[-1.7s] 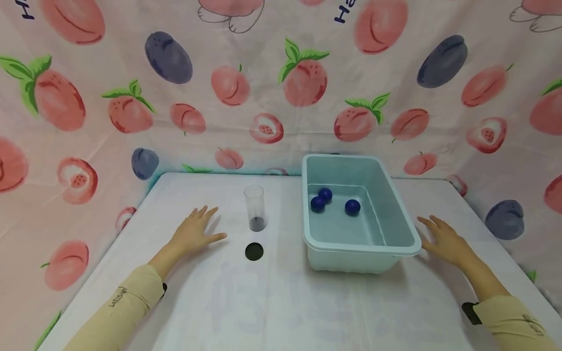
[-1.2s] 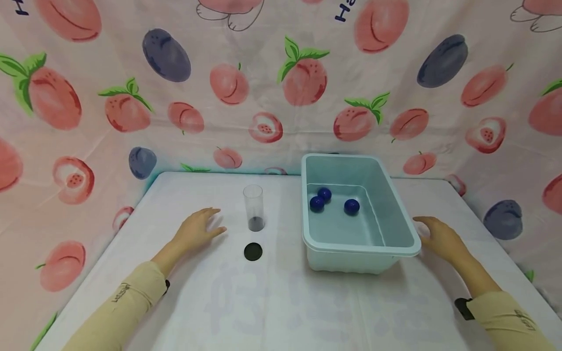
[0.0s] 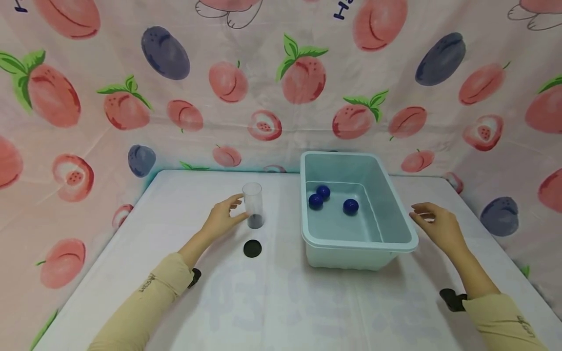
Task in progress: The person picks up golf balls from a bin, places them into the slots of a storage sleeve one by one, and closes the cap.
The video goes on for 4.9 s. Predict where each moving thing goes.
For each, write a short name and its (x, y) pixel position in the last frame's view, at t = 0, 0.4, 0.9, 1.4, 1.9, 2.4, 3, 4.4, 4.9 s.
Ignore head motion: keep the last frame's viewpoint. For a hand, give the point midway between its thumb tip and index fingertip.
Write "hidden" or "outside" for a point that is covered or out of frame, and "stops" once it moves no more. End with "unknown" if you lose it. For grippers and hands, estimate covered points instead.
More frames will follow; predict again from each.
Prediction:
right hand: (413, 211) (417, 206) (416, 199) (405, 184) (382, 180) (359, 174) (344, 174) (350, 194) (348, 202)

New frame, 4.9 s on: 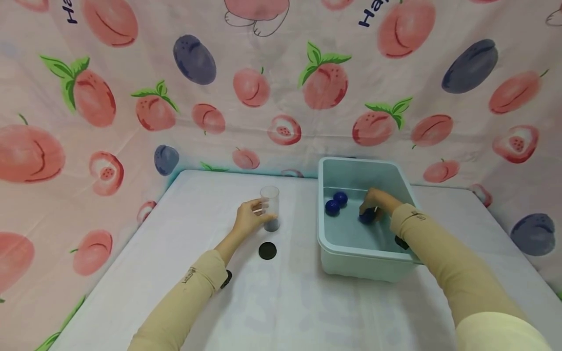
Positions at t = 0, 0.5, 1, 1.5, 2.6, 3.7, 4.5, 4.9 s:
clear plastic storage sleeve: (270, 209) (270, 208) (270, 208) (270, 207) (272, 207) (291, 196) stops
blue golf ball: (367, 215) (367, 208) (364, 202) (357, 195) (355, 173) (328, 174) (301, 194) (283, 212)
left hand: (274, 208) (274, 207) (274, 208) (274, 207) (276, 203) (297, 193) (305, 194) (300, 193)
right hand: (366, 209) (366, 201) (362, 199) (355, 192) (354, 166) (330, 166) (325, 169) (326, 170)

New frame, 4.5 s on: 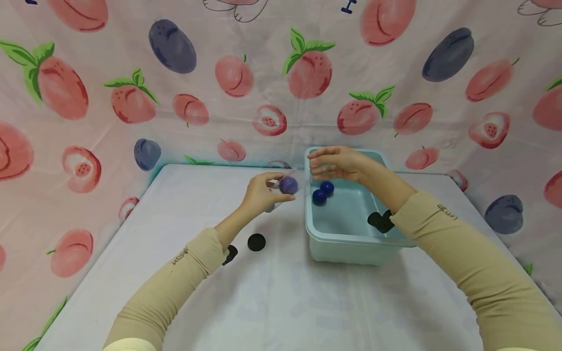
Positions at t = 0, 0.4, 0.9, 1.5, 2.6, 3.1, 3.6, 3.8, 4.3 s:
clear plastic storage sleeve: (283, 189) (281, 190) (278, 189) (271, 186) (257, 195) (259, 197) (261, 195) stops
blue golf ball: (288, 185) (271, 204) (272, 203) (268, 201) (257, 209) (260, 210) stops
left hand: (292, 185) (287, 184) (285, 183) (276, 184) (262, 192) (264, 194) (266, 193) stops
right hand: (312, 160) (312, 161) (316, 164) (323, 169) (323, 183) (321, 191) (317, 199) (316, 200) (319, 191)

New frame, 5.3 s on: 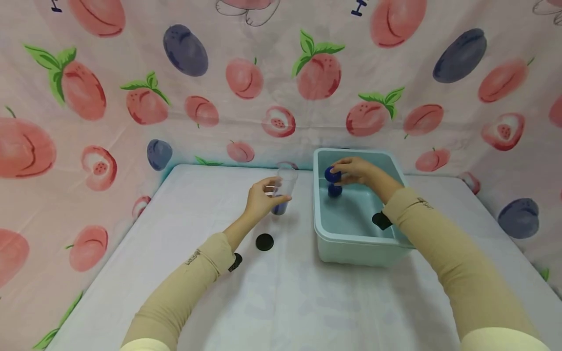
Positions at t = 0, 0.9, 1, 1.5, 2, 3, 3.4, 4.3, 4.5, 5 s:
clear plastic storage sleeve: (283, 190) (289, 188) (291, 188) (291, 186) (288, 185) (281, 184) (276, 186) (271, 190) stops
blue golf ball: (279, 206) (281, 202) (281, 201) (279, 199) (277, 197) (270, 198) (266, 200) (260, 204) stops
blue golf ball: (333, 175) (329, 160) (326, 160) (316, 163) (288, 184) (280, 185) (274, 186) (269, 189) stops
left hand: (288, 188) (298, 182) (299, 182) (300, 180) (297, 180) (289, 180) (283, 181) (278, 184) stops
right hand: (332, 170) (332, 153) (329, 154) (320, 156) (324, 158) (335, 163) (340, 168) unknown

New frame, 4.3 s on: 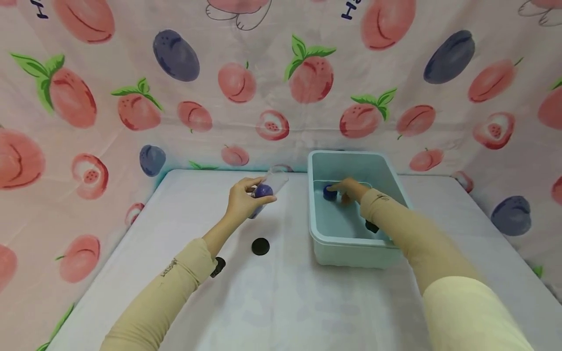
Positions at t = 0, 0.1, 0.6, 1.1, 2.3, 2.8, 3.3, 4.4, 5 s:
clear plastic storage sleeve: (266, 193) (267, 193) (268, 194) (266, 194) (281, 187) (280, 185) (286, 182) (285, 183) (270, 183)
blue golf ball: (255, 208) (257, 207) (258, 208) (256, 208) (271, 202) (270, 200) (275, 196) (277, 196) (265, 196)
blue golf ball: (263, 193) (266, 194) (266, 194) (264, 194) (279, 187) (278, 185) (285, 183) (284, 183) (270, 183)
blue golf ball: (330, 192) (330, 192) (327, 188) (323, 175) (329, 157) (322, 154) (319, 157) (293, 171) (275, 171)
left hand: (273, 187) (274, 188) (274, 188) (272, 189) (287, 182) (286, 180) (293, 179) (291, 177) (275, 177)

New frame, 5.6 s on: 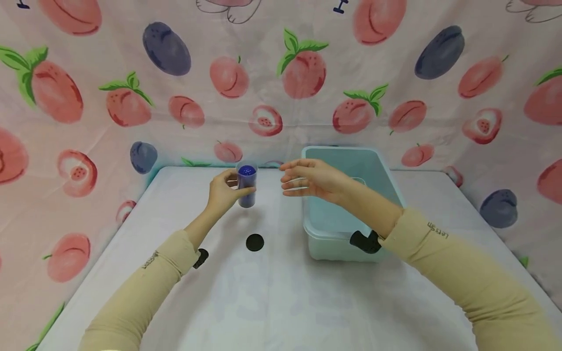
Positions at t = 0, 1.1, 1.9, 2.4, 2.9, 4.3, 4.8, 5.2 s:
clear plastic storage sleeve: (247, 185) (223, 203) (221, 208) stops
black round cap: (255, 243) (255, 243) (255, 243) (254, 242) (256, 238) (251, 226) (243, 210) (239, 197)
blue golf ball: (247, 199) (226, 217) stops
blue golf ball: (247, 186) (223, 205) stops
blue golf ball: (247, 174) (221, 193) stops
left hand: (251, 182) (226, 201) (223, 205) stops
right hand: (284, 170) (252, 232) (255, 238) (254, 243) (256, 238) (247, 228) (240, 210) (236, 197)

